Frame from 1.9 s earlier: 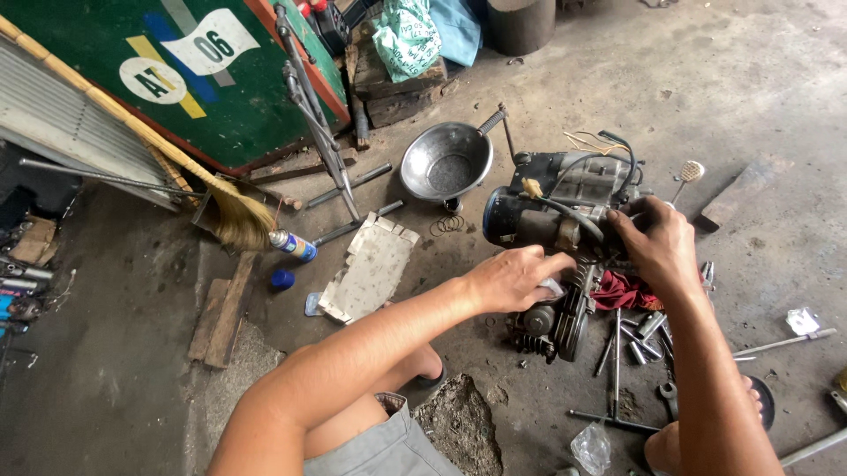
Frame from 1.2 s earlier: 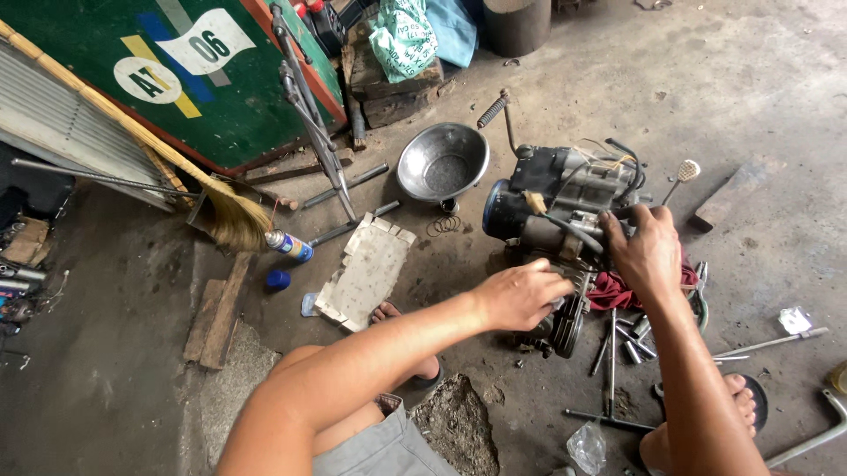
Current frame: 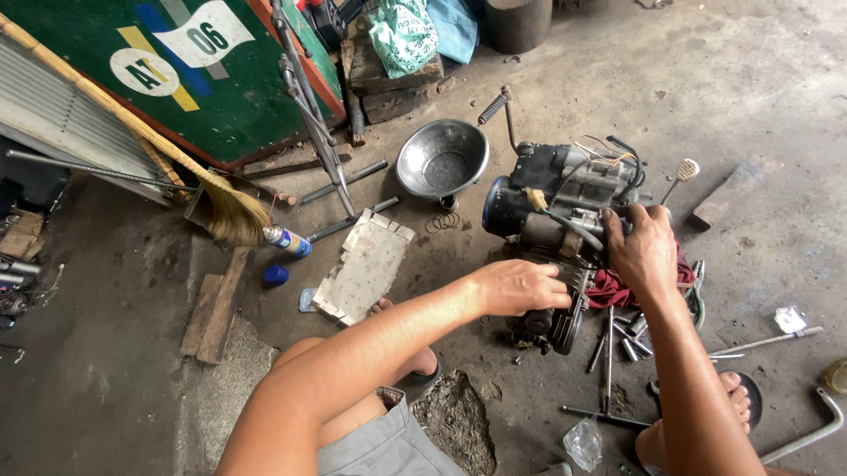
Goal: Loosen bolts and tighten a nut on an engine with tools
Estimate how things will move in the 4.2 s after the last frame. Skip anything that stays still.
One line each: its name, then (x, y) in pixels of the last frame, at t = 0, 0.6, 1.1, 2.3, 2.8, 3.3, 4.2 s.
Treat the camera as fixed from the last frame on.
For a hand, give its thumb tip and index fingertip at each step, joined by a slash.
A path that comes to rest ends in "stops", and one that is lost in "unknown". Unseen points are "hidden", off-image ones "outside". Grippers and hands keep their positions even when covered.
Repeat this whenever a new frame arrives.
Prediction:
left hand: (539, 286)/(558, 301) (536, 294)/(553, 296) (546, 288)/(551, 303) (548, 290)/(550, 299) (547, 294)/(555, 298) (504, 281)/(502, 274) (385, 238)/(392, 216)
right hand: (607, 212)/(618, 217) (607, 212)/(618, 217) (609, 212)/(620, 217) (610, 213)/(620, 219) (612, 210)/(620, 217) (675, 231)/(671, 238) (527, 360)/(532, 347)

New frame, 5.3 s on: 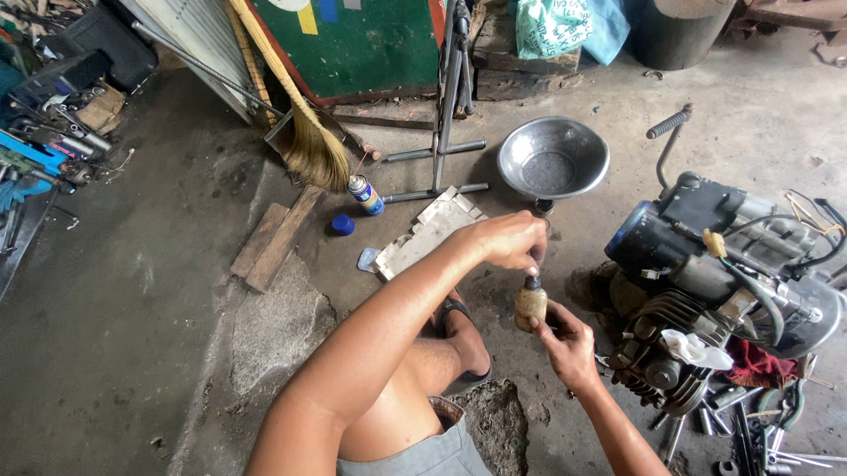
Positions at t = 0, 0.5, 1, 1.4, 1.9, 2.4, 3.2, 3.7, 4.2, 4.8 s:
small squeeze bottle with dark nozzle: (531, 305) (483, 270) (469, 263) (460, 257) (449, 252) stops
left hand: (534, 275)/(535, 267) (489, 257)/(487, 249) (536, 280)/(527, 271) (559, 266)/(559, 258) (541, 252)/(539, 243) (562, 255)/(560, 245) (577, 251)/(577, 240) (569, 248)/(568, 237) stops
right hand: (533, 321)/(534, 304) (531, 336)/(538, 326) (608, 405)/(596, 399) (682, 382)/(691, 351) (687, 361)/(700, 377) (678, 377)/(684, 380) (724, 360)/(721, 356) (715, 357)/(711, 352) (720, 360)/(722, 360) (722, 362)/(722, 362)

